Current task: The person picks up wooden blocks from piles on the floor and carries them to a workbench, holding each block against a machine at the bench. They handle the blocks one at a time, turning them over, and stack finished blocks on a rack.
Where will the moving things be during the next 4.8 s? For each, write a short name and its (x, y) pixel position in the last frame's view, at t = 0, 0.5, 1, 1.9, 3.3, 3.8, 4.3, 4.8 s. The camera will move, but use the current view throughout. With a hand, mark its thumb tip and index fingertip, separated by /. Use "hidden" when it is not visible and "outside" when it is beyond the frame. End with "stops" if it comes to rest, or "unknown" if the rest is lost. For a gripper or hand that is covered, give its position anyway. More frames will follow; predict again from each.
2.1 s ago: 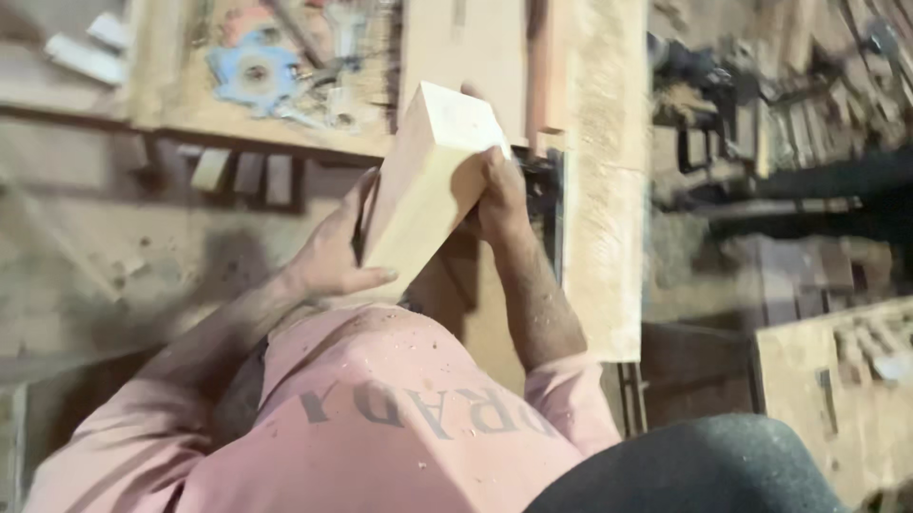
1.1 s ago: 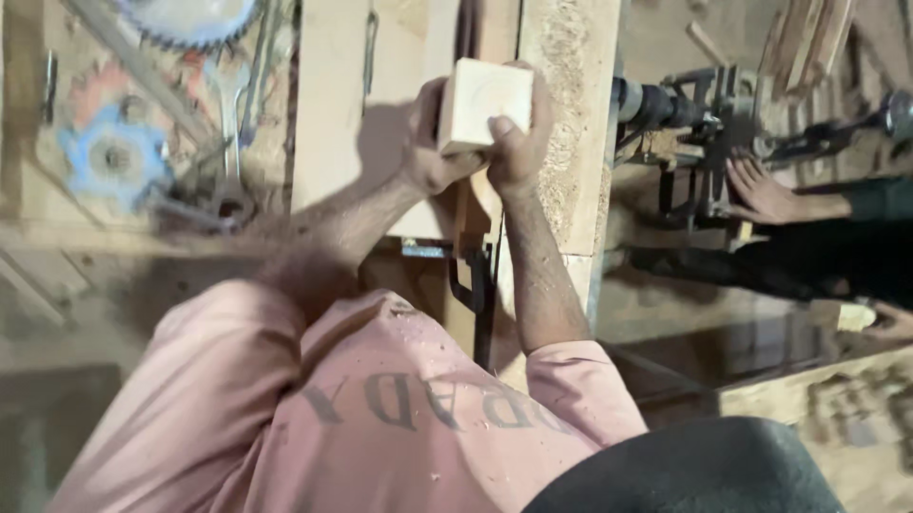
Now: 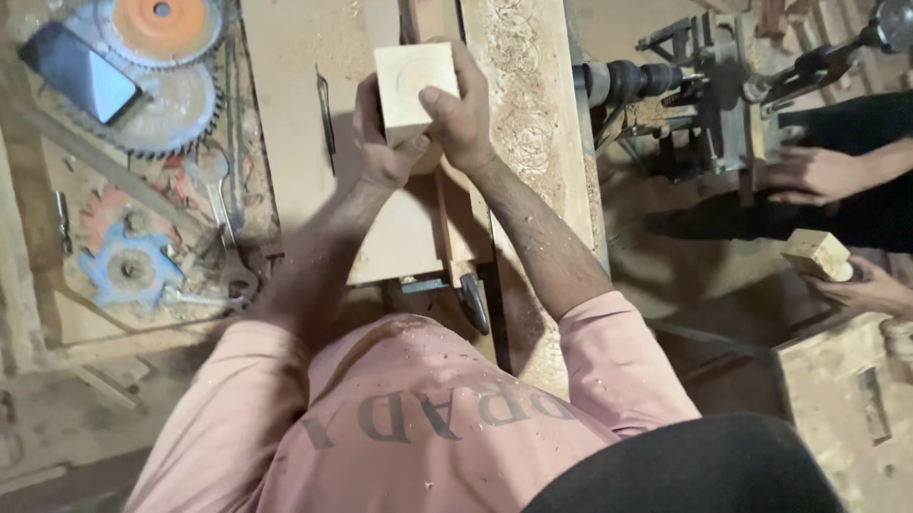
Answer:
pale squared wooden block: (417, 97) (388, 104) (413, 119) (272, 306) (450, 169) (438, 148) (428, 75) (430, 40)
left hand: (427, 137)/(387, 72) (407, 152)/(366, 90) (426, 159)/(386, 83) (244, 257)/(268, 233) (453, 210)/(420, 142) (447, 192)/(407, 119) (434, 121)/(394, 55) (439, 91)/(400, 25)
right hand: (430, 98)/(423, 52) (408, 118)/(405, 65) (424, 114)/(426, 57) (370, 407)/(377, 323) (468, 166)/(471, 109) (457, 152)/(453, 97) (447, 79)/(444, 30) (452, 40)/outside

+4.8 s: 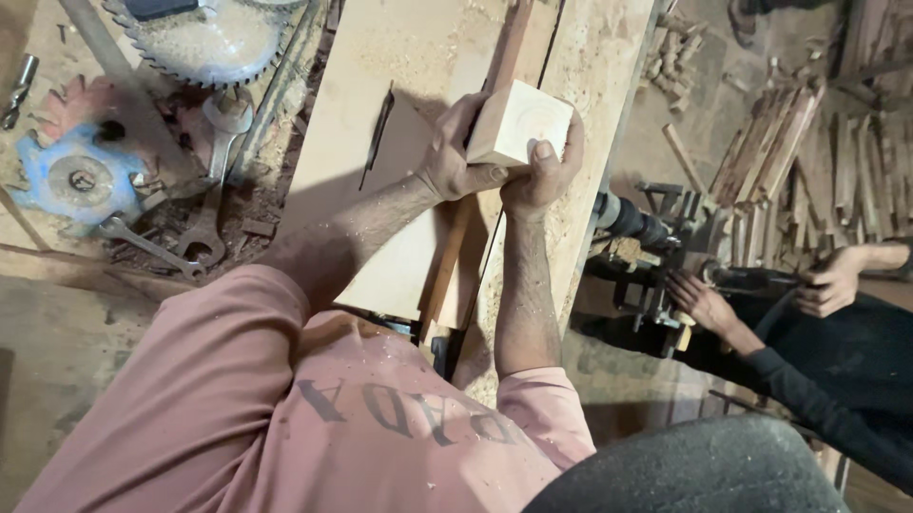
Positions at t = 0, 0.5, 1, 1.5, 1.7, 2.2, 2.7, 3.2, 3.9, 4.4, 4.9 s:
pale squared wooden block: (519, 130) (545, 74) outside (495, 244) (491, 251) (484, 230) (510, 156) (523, 128) (558, 27) outside hidden
left hand: (506, 176)/(495, 98) (534, 121)/(520, 45) (572, 8)/outside (477, 229)/(504, 185) (482, 292)/(486, 220) (464, 272)/(471, 197) (489, 192)/(492, 120) (499, 160)/(501, 85) (551, 57)/outside outside unknown
right hand: (544, 147)/(554, 101) (572, 82)/(579, 39) outside (528, 268)/(542, 205) (514, 274)/(535, 219) (506, 246)/(517, 192) (533, 174)/(536, 122) (552, 143)/(548, 94) (595, 34)/outside outside (219, 375)/(181, 334)

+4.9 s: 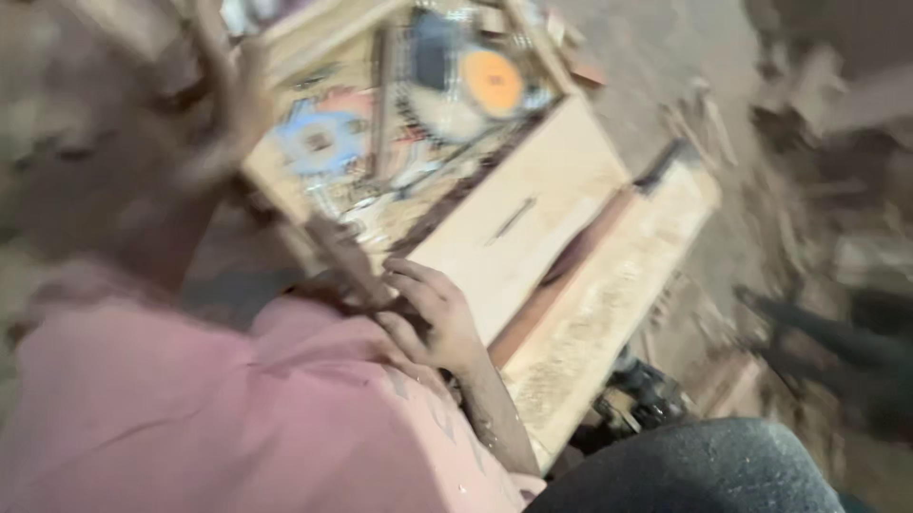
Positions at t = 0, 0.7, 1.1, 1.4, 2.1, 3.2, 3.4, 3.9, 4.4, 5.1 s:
right hand: (388, 320)/(393, 277) (108, 474)/(113, 462) outside outside outside outside outside outside outside outside

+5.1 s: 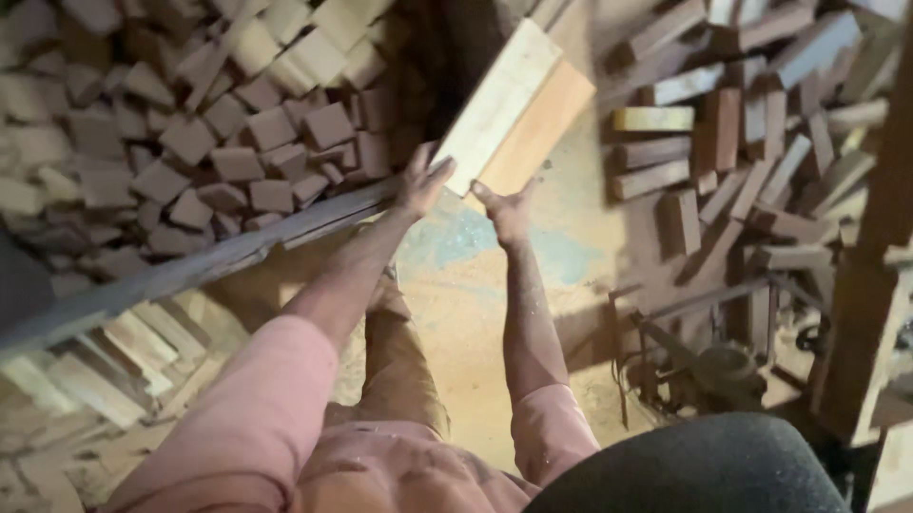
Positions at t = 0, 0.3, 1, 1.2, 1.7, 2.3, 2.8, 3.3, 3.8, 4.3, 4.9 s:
whitish wooden block: (496, 104) (504, 102) (512, 87) stops
orange-brown wooden block: (532, 135) (537, 130) (545, 120) stops
pale grained wooden block: hidden hidden hidden (93, 392) (93, 392) (83, 385) (160, 419) (182, 407) (187, 494) (307, 504) (552, 252)
streaked wooden block: hidden hidden hidden hidden hidden hidden (79, 362) (103, 366) (177, 499) outside (483, 223)
left hand: (465, 148)/(450, 127) (470, 146)/(453, 133) (451, 158)/(425, 131) (379, 254)/(360, 229) (225, 454)/(211, 447) (142, 384)/(86, 407) (157, 419)/(158, 402) (150, 358)/(127, 366) outside/(211, 475) (245, 483)/(257, 418) (484, 234)/(482, 148)
right hand: (465, 168)/(500, 149) (468, 161)/(490, 137) (490, 156)/(500, 132) (481, 189)/(497, 169) (259, 395)/(254, 376) (156, 415)/(167, 394) (165, 412)/(171, 392) (186, 397)/(195, 394) (190, 482)/(188, 432) (303, 459)/(273, 442) (531, 222)/(552, 198)

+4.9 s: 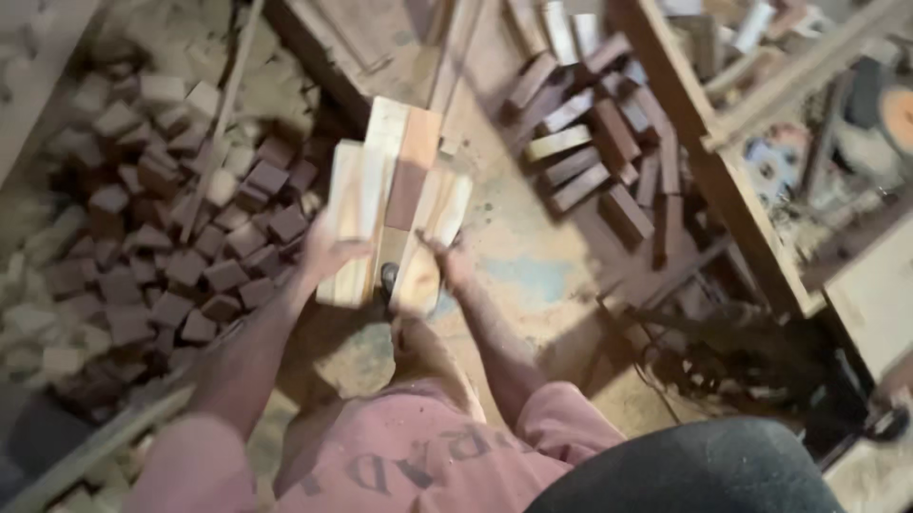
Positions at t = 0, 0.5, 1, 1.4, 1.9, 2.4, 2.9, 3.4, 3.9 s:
pale grained wooden block: (431, 239) (416, 152) (396, 163) (367, 206) hidden hidden hidden hidden hidden
streaked wooden block: (351, 222) (375, 147) (361, 151) (331, 195) hidden hidden hidden hidden hidden
left hand: (379, 245)/(356, 189) (391, 165)/(379, 154) (379, 148)/(349, 130) (244, 426)/(212, 427) outside outside outside outside outside
right hand: (413, 227)/(434, 211) (391, 163)/(425, 150) (388, 159)/(402, 159) (294, 335)/(315, 296) outside outside outside outside outside

